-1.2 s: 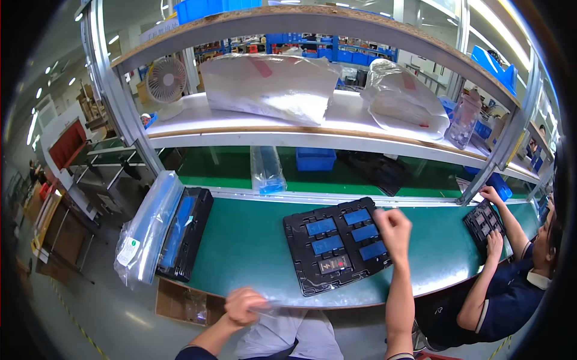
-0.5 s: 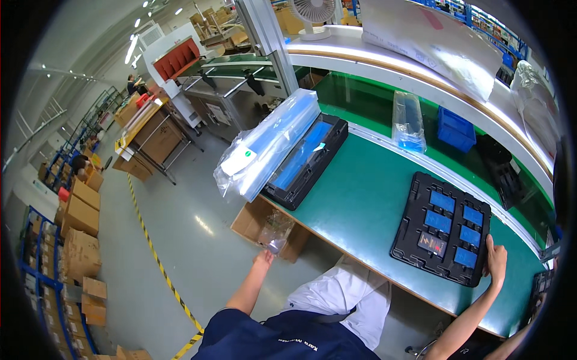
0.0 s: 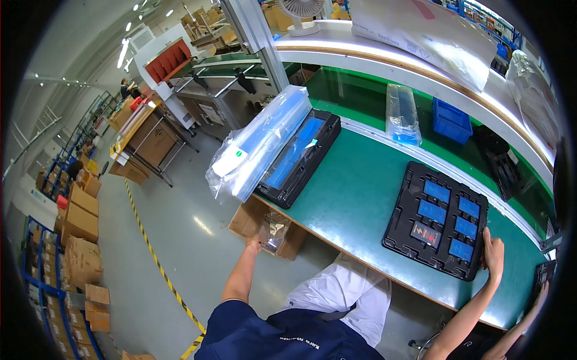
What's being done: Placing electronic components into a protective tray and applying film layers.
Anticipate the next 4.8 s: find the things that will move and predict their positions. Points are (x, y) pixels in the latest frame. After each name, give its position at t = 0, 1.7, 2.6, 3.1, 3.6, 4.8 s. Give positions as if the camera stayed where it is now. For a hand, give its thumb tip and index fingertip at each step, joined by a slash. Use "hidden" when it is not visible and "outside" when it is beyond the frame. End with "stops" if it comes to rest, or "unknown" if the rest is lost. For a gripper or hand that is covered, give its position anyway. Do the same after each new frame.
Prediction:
left hand: (257, 231)/(254, 235) (401, 151)/(395, 138) (399, 150)/(397, 138) (395, 148)/(396, 140) (398, 149)/(400, 145) (419, 149)/(419, 143)

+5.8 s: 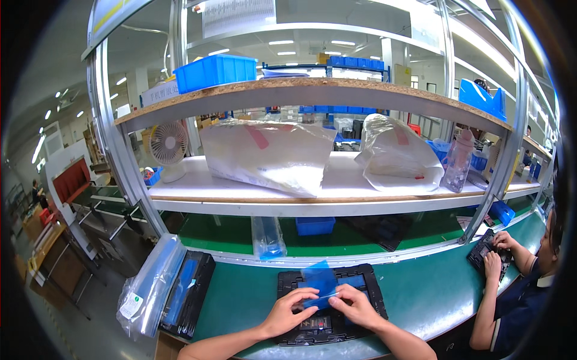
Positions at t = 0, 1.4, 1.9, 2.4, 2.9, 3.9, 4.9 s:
sheet of blue protective films: (319, 284) hidden (322, 293) (302, 277) (316, 286) (316, 289) (320, 293)
left hand: (315, 310)/(317, 298) (325, 305)/(326, 300) (316, 314)/(317, 295) (300, 293)/(304, 294) (316, 309)/(309, 286) (311, 306)/(312, 301) (313, 310)/(313, 308)

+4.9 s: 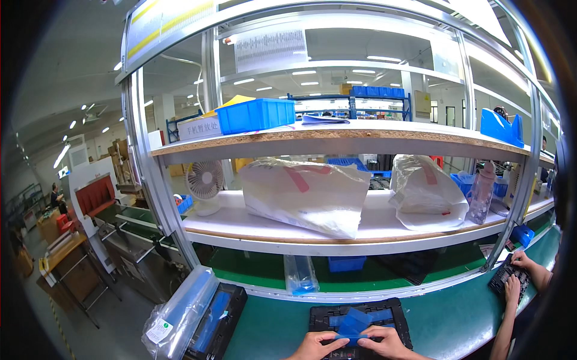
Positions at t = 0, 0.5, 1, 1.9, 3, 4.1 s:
sheet of blue protective films: (352, 326) (337, 314) (284, 312) (320, 325) stops
small blue film piece: hidden (351, 339) (366, 315) (355, 350) (351, 353) (349, 354)
left hand: (345, 341)/(345, 340) (345, 345)/(333, 344) (307, 336)/(303, 321) outside/(335, 353) outside/(334, 356) outside/(339, 356)
right hand: (359, 342)/(360, 338) (369, 332)/(366, 330) (376, 314)/(375, 318) (369, 345)/(368, 349) unknown

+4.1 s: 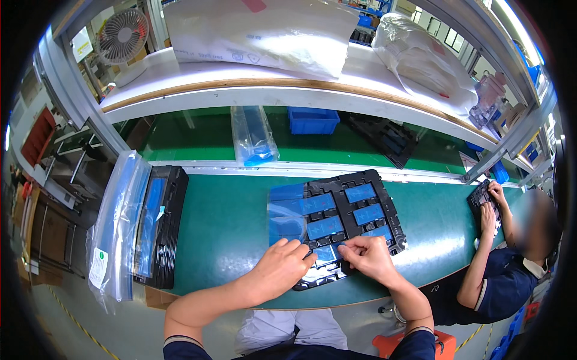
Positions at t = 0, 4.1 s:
sheet of blue protective films: (287, 214) (264, 195)
left hand: (304, 268)/(313, 258) (306, 229)/(297, 226)

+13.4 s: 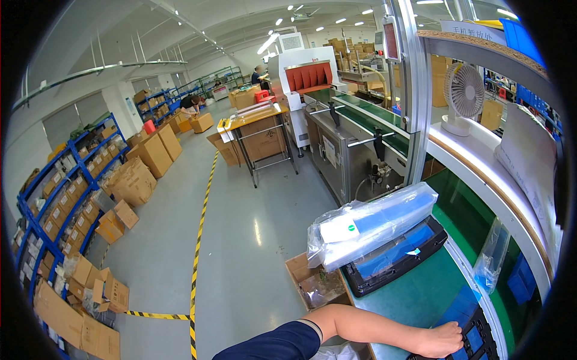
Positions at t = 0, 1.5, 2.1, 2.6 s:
black plastic component tray: (472, 340) (472, 340) (472, 340) outside
left hand: (449, 355)/(449, 348) (450, 354)/(449, 348) (450, 354)/(449, 348) (437, 355)/(438, 350)

